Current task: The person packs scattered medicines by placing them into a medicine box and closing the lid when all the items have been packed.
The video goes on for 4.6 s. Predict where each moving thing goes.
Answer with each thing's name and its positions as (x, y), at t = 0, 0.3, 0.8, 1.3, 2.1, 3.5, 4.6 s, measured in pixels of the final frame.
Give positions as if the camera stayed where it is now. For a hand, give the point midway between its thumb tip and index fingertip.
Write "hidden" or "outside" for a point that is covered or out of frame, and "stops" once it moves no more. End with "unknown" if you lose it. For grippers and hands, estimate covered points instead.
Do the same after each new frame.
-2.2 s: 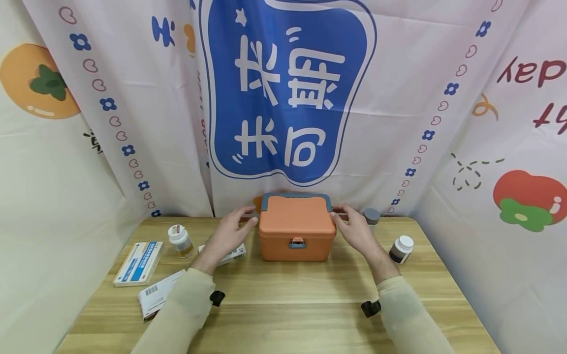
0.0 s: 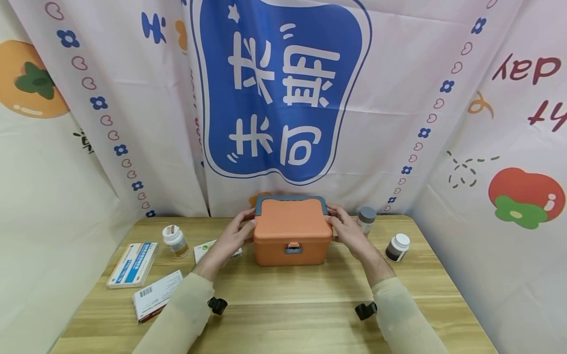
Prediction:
left hand: (249, 213) (248, 216) (247, 219) (246, 222) stops
right hand: (319, 209) (318, 211) (318, 214) (318, 216) (319, 217) (320, 225) (321, 213)

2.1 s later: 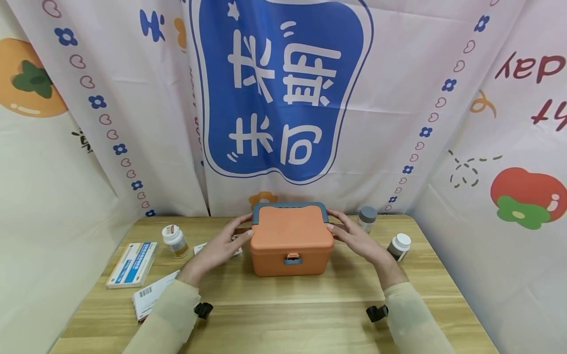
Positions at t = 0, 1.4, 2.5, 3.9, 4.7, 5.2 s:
right hand: (319, 217) (320, 225) (322, 213) (321, 204) stops

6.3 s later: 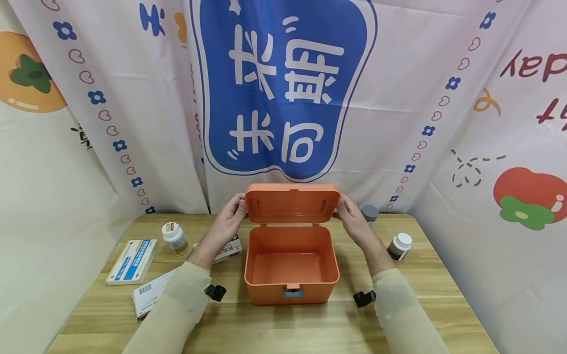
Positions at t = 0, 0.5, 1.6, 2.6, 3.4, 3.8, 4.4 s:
left hand: (244, 199) (243, 198) (245, 202) (246, 205) (246, 208) (246, 209) (247, 213)
right hand: (324, 195) (323, 197) (318, 201) (317, 204) (317, 206) (316, 208) (316, 212)

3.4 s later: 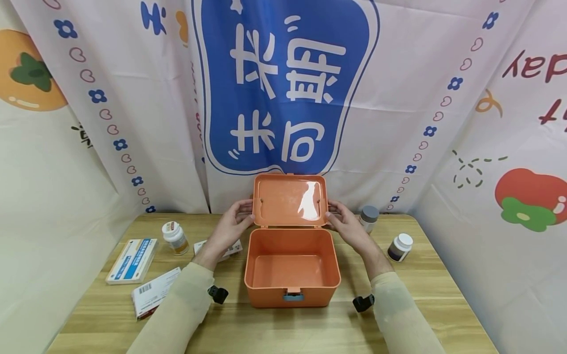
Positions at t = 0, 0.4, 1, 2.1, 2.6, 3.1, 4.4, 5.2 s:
left hand: (246, 208) (247, 209) (247, 213) (247, 216) (247, 216) (244, 215) (226, 226) (226, 241)
right hand: (318, 206) (317, 208) (317, 212) (317, 213) (317, 213) (316, 216) (317, 222) (318, 222)

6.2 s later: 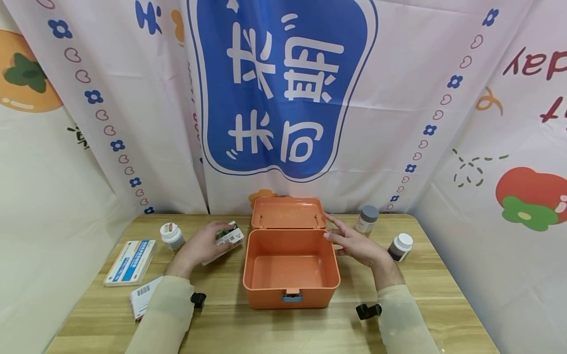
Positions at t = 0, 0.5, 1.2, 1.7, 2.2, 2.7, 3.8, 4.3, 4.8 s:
green and white medicine carton: (222, 242) (224, 234) (230, 224) (243, 223) (257, 227) (270, 232) (283, 253) (283, 263) (283, 272)
left hand: (226, 235) (226, 224) (232, 216) (245, 218) (259, 222) (272, 228) (286, 252) (288, 263) (288, 274)

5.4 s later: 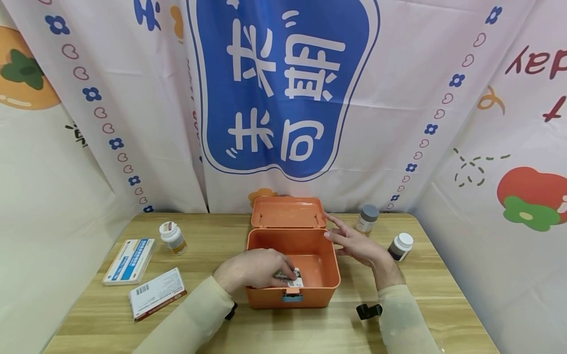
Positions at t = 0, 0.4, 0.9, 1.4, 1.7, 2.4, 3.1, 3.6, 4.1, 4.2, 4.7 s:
left hand: (285, 285) (282, 288) (280, 290) (281, 289) (282, 290) (289, 281) (286, 272) (281, 262) (268, 246) (264, 243) (251, 231)

